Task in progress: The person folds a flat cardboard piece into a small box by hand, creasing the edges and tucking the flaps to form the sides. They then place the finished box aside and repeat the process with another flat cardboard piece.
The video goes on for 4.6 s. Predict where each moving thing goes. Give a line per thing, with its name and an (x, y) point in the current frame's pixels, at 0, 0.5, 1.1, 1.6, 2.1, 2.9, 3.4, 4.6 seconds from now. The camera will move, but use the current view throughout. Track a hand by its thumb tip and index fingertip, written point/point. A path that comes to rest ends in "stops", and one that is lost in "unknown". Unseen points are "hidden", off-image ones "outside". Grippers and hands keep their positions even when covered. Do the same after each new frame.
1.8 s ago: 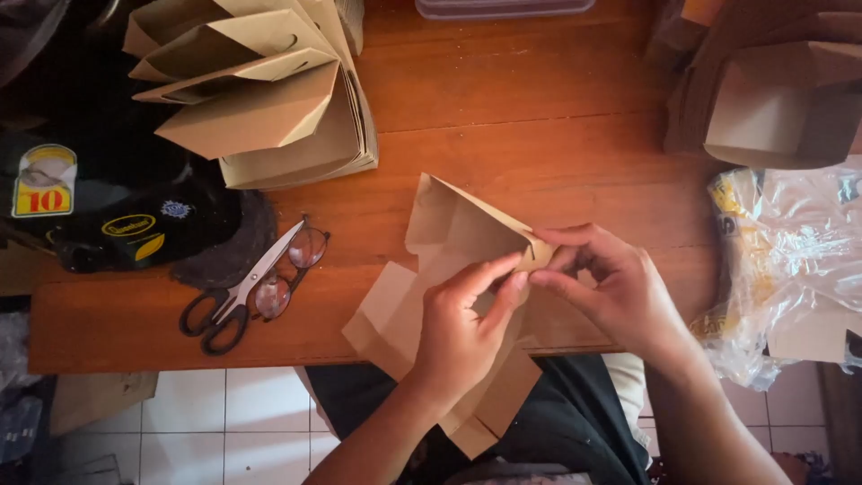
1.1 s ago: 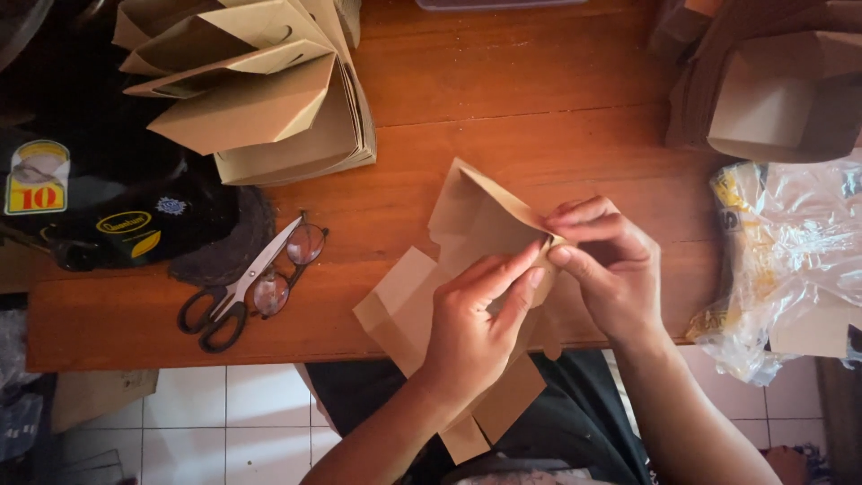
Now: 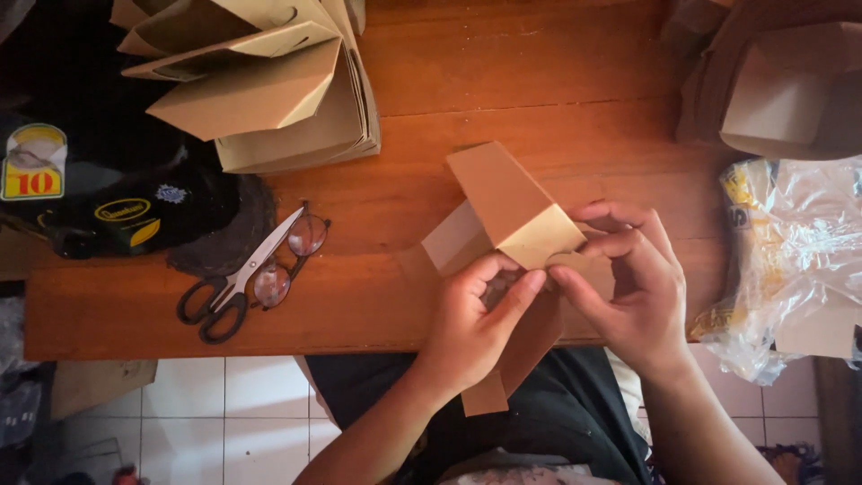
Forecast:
brown cardboard box: (515, 256) (496, 251) (484, 258) (483, 257) (486, 253) (496, 233) (484, 235) (491, 221)
left hand: (551, 277)/(546, 281) (540, 276)/(536, 283) (534, 274)/(535, 277) (541, 282)/(540, 279) (540, 267)/(538, 261) (541, 295)/(550, 292) (546, 238)/(527, 198) (551, 258)/(556, 255)
right hand: (554, 269)/(584, 254) (554, 268)/(583, 249) (553, 271)/(563, 251) (555, 264)/(563, 252) (551, 262)/(556, 254) (565, 237)/(622, 155) (586, 263)/(578, 234) (568, 251)/(585, 252)

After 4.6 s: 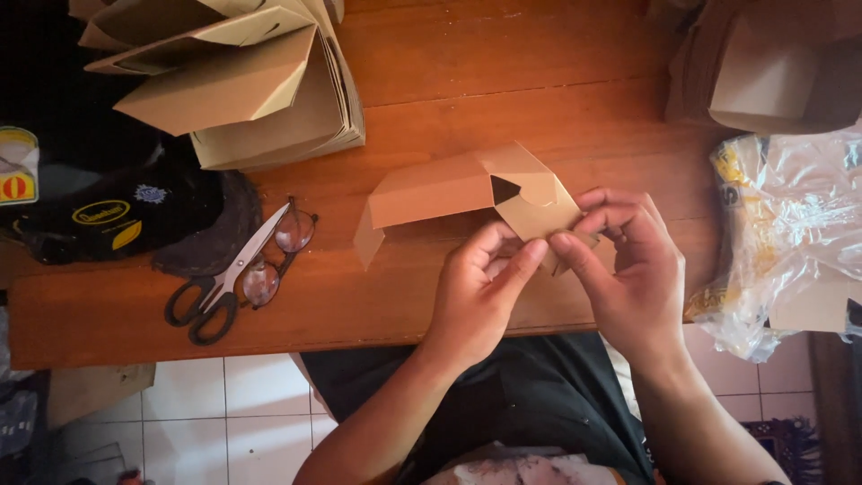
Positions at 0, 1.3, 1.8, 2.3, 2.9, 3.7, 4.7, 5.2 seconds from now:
brown cardboard box: (478, 209) (490, 254) (502, 190) (506, 212) (510, 210) (504, 210) (512, 214) (478, 238)
left hand: (540, 244)/(545, 240) (494, 275)/(504, 271) (531, 235)/(534, 234) (524, 233)/(524, 237) (533, 237)/(540, 232) (531, 246)/(536, 221) (525, 261)/(540, 250) (555, 265)/(555, 267)
right hand: (557, 237)/(575, 237) (556, 287)/(579, 242) (550, 269)/(591, 232) (554, 238)/(538, 240) (554, 257)/(548, 246) (547, 255)/(551, 234) (577, 246)/(614, 246) (570, 264)/(579, 259)

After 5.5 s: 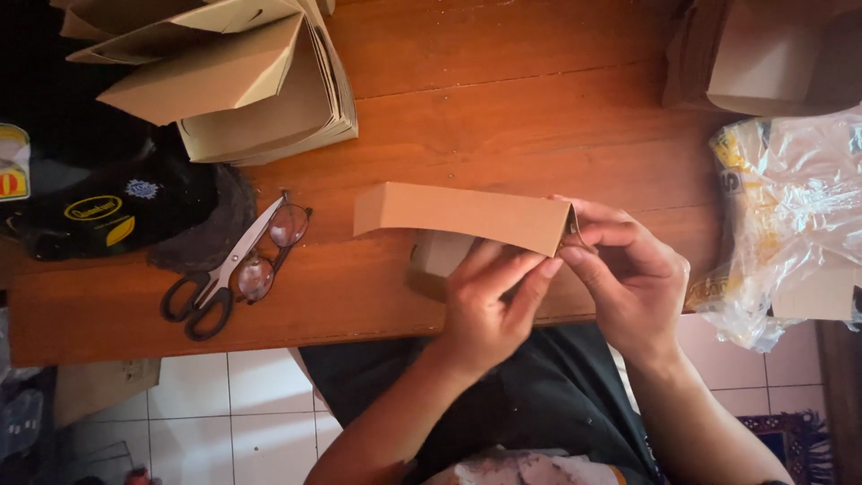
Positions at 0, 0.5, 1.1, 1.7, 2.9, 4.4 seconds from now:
brown cardboard box: (469, 232) (463, 235) (472, 262) (500, 264) (545, 240) (547, 232)
left hand: (550, 265)/(555, 254) (540, 267)/(528, 262) (548, 273)/(546, 250) (600, 297)/(571, 256) (463, 240)/(463, 221) (496, 273)/(495, 256)
right hand: (563, 251)/(574, 244) (562, 277)/(552, 259) (579, 262)/(594, 260) (612, 281)/(603, 275) (654, 191)/(695, 202) (524, 261)/(536, 254)

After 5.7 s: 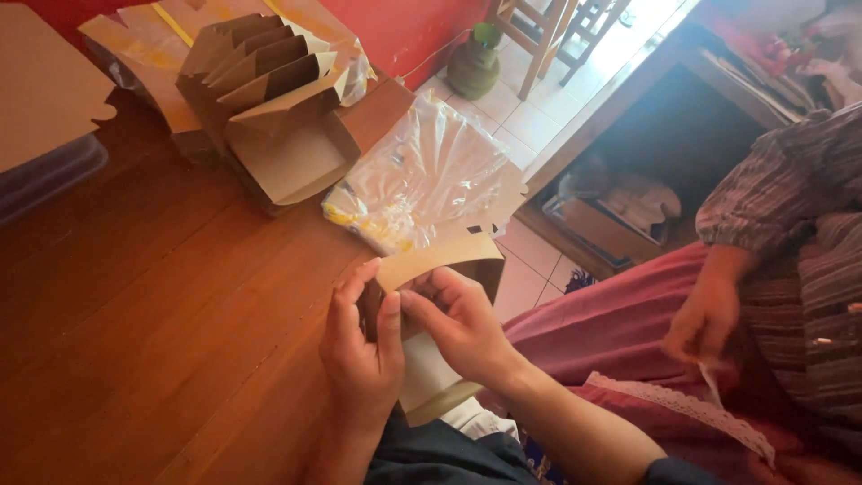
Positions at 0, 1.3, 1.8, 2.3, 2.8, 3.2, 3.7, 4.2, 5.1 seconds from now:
brown cardboard box: (434, 323) (275, 396) (258, 397) (254, 395) (264, 398) (262, 399) (259, 399) (244, 406) (201, 402)
left hand: (390, 299)/(372, 268) (154, 424)/(133, 405) (117, 439)/(106, 406) (183, 420)/(149, 375) (191, 426)/(161, 393) (187, 413)/(151, 365) (191, 406)/(141, 372) (159, 432)/(115, 410) (181, 484)/outside
right hand: (400, 297)/(400, 301) (257, 324)/(259, 300) (256, 301)/(238, 293) (255, 338)/(211, 315) (261, 336)/(236, 317) (247, 339)/(213, 319) (229, 334)/(188, 304) (267, 350)/(262, 348) (295, 376)/(295, 359)

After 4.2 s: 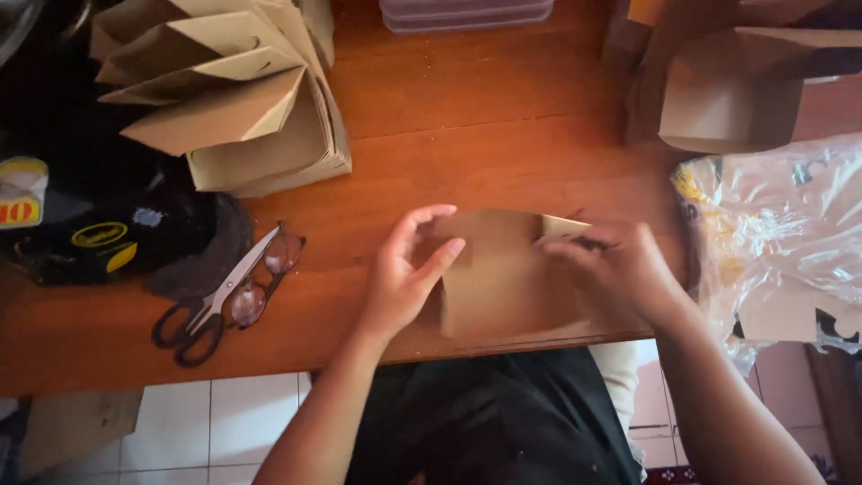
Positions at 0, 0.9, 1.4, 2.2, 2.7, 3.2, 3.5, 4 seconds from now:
brown cardboard box: (509, 276) (497, 250) (499, 240) (786, 148) (755, 74) (696, 85) (692, 93) (671, 89)
left hand: (460, 244)/(449, 207) (462, 290)/(431, 296) (461, 272)/(439, 247) (771, 151)/(721, 96) (722, 75)/(714, 35) (663, 80)/(656, 56) (668, 91)/(658, 56) (638, 96)/(617, 69)
right hand: (551, 253)/(548, 248) (556, 289)/(566, 277) (542, 266)/(564, 251) (831, 201)/outside (846, 93)/outside (792, 116)/outside (800, 118)/outside (760, 125)/(824, 61)

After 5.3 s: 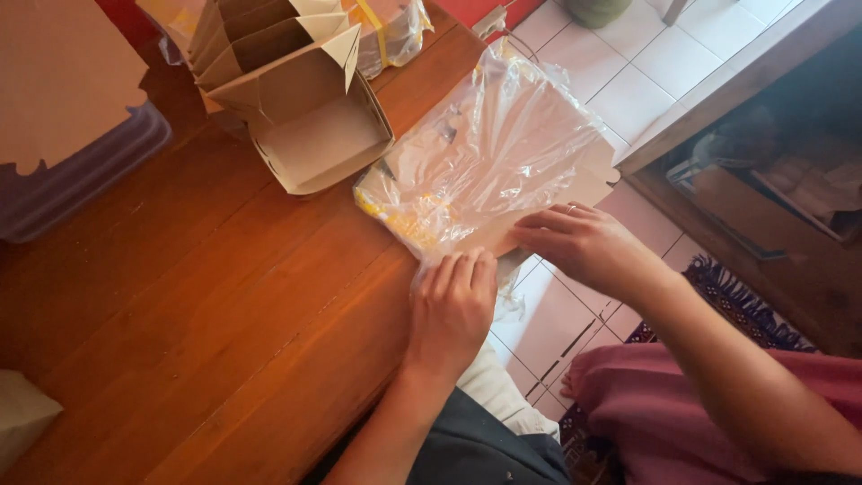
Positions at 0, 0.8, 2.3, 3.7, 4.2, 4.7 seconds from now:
flat die-cut cardboard sheet: (519, 175) (531, 193) (575, 316) (257, 358) (244, 370) (216, 392)
left hand: (494, 266)/(488, 258) (501, 303)/(481, 268) (427, 436)/(437, 396) outside outside outside/(153, 481)
right hand: (524, 245)/(512, 240) (556, 240)/(543, 237) unknown

